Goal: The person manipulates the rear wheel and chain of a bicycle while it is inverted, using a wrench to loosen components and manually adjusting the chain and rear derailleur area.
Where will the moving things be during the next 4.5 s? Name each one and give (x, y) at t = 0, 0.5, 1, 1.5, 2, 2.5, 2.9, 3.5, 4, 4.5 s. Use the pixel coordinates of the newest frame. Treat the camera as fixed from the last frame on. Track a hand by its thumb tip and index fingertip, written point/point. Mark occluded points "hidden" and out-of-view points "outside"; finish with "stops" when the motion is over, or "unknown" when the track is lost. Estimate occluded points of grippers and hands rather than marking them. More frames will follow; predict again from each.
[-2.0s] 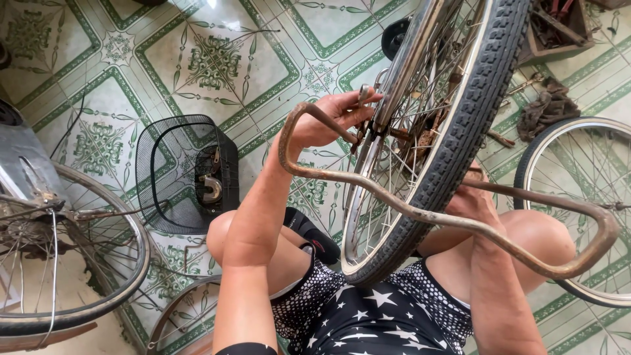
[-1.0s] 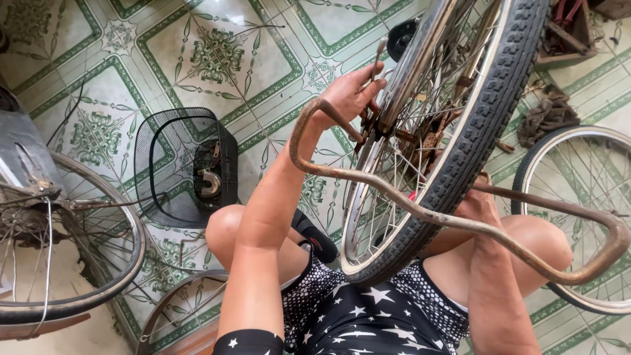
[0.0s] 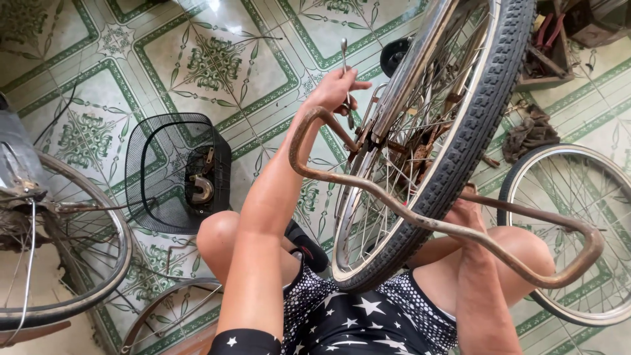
metal wrench: (346, 81) (350, 91) (351, 98) (347, 120) (346, 123) (349, 105) (363, 103) (373, 99) (370, 88) (347, 87)
left hand: (352, 69)/(355, 77) (363, 94)/(358, 78) (365, 102)/(356, 87) (360, 129)/(366, 120) (360, 133)/(362, 120) (359, 107)/(362, 92) (374, 113)/(365, 98) (378, 112)/(373, 117) (379, 97)/(377, 100) (355, 90)/(353, 68)
right hand: (449, 191)/(439, 181) (425, 199)/(425, 191) (455, 205)/(446, 199) (433, 210)/(430, 203) (426, 206)/(425, 198) (424, 209)/(421, 202) (426, 214)/(425, 201) (432, 222)/(433, 215) (428, 209)/(426, 203) (435, 199)/(436, 197)

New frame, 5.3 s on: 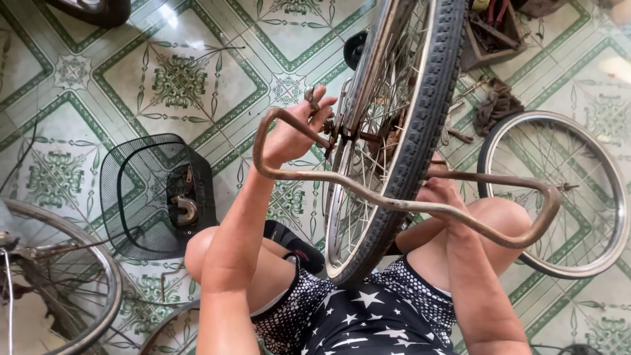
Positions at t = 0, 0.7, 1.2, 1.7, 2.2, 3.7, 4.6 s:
metal wrench: (314, 106) (321, 125) (325, 98) (326, 84) (311, 101) (311, 125) (339, 90)
left hand: (327, 111)/(323, 90) (334, 131)/(334, 120) (335, 109)/(335, 104) (330, 97)/(334, 104) (324, 104)/(322, 97) (328, 123)/(330, 125) (346, 98)/(348, 109)
right hand: (413, 186)/(410, 179) (402, 193)/(399, 184) (404, 192)/(400, 185) (411, 189)/(410, 182) (416, 188)/(414, 184) (417, 188)/(416, 191) (427, 176)/(419, 158)

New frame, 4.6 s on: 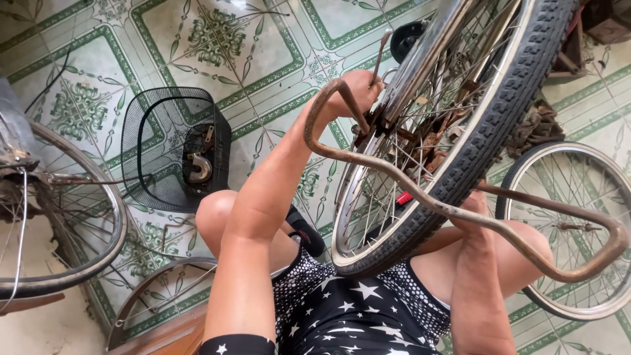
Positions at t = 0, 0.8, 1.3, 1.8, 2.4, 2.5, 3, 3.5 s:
metal wrench: (376, 72) (375, 61) (351, 63) (332, 98) (348, 102) (351, 100) (368, 68) (366, 67)
left hand: (381, 83)/(379, 95) (385, 82)/(379, 67) (365, 76)/(364, 62) (353, 101)/(356, 89) (361, 106)/(361, 103) (366, 105)/(363, 101) (374, 84)/(365, 97) (372, 82)/(370, 94)
right hand: (445, 183)/(441, 163) (437, 181)/(436, 171) (432, 188)/(432, 188) (428, 187)/(428, 183) (426, 187)/(427, 178) (426, 186)/(426, 177) (431, 191)/(430, 168) (431, 184)/(430, 170)

